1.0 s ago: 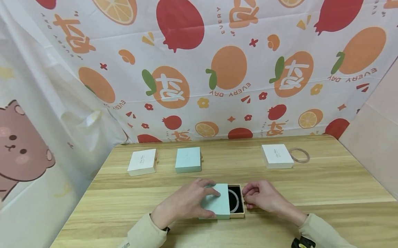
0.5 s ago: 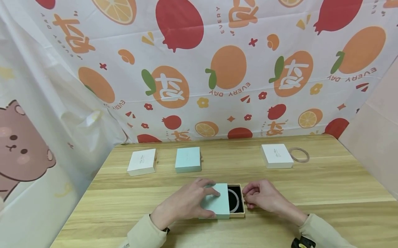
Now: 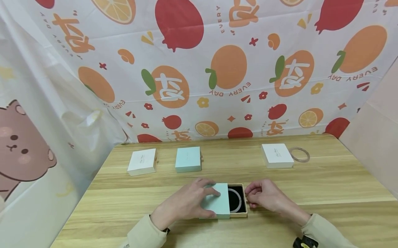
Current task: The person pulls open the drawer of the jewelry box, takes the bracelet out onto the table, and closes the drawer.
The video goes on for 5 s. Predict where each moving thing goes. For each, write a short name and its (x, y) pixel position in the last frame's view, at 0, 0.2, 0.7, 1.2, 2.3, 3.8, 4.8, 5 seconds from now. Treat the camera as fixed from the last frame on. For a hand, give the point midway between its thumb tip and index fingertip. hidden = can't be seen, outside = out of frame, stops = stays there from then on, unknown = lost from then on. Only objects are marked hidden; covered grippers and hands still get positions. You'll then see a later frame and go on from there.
pale translucent bracelet: (233, 200) (233, 200) (233, 200) (233, 200) (239, 200) (245, 187) (252, 170) (251, 168)
right hand: (236, 198) (238, 198) (242, 197) (245, 198) (233, 194) (244, 184) (246, 168) (245, 166)

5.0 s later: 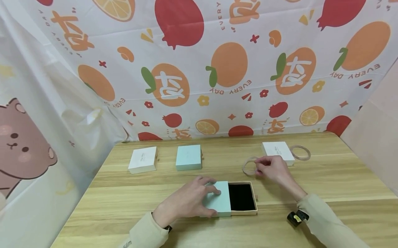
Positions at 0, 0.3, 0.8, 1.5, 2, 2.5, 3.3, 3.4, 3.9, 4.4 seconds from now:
pale translucent bracelet: (252, 167) (249, 165) (250, 162) (251, 158) stops
right hand: (246, 164) (243, 167) (242, 168) (243, 167) (243, 168) (243, 190) (243, 193) (243, 193) stops

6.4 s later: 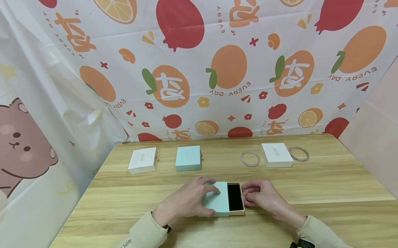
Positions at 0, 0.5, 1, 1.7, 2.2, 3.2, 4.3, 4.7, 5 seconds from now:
right hand: (233, 195) (232, 195) (231, 195) (229, 195) (227, 194) (224, 195) (220, 195) stops

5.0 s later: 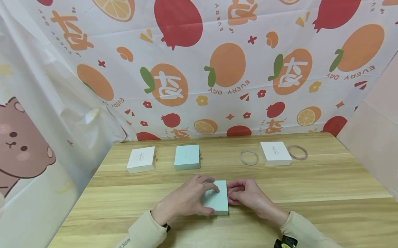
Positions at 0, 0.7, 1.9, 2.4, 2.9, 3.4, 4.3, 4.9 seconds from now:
mint green jewelry box: (215, 198) (216, 195) (226, 164) (227, 159) (228, 157) stops
left hand: (206, 203) (207, 200) (217, 167) (219, 163) (221, 160) (222, 159) (203, 159) (183, 170)
right hand: (217, 193) (223, 187) (246, 189) (245, 189) (246, 189) (244, 189) (243, 190) (240, 191)

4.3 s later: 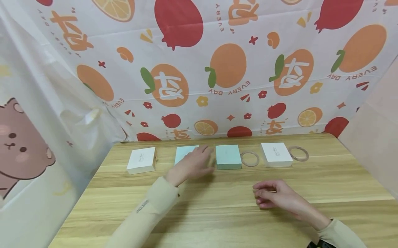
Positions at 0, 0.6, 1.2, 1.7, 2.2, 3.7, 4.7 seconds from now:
mint green jewelry box: (187, 156) (187, 158) (190, 170) (192, 181) (193, 182) (189, 190) (189, 192)
left hand: (203, 160) (183, 171) (186, 186) (187, 198) (189, 187) (183, 196) (181, 197)
right hand: (244, 192) (241, 193) (240, 194) (240, 195) (239, 195) (228, 193) (192, 188)

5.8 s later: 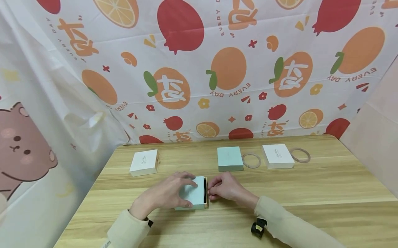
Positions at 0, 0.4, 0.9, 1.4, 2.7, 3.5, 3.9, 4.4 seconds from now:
mint green jewelry box: (192, 193) (193, 192) (194, 192) (195, 193) (199, 191) stops
right hand: (198, 193) (199, 192) (201, 192) (205, 192) (212, 191) (213, 190) stops

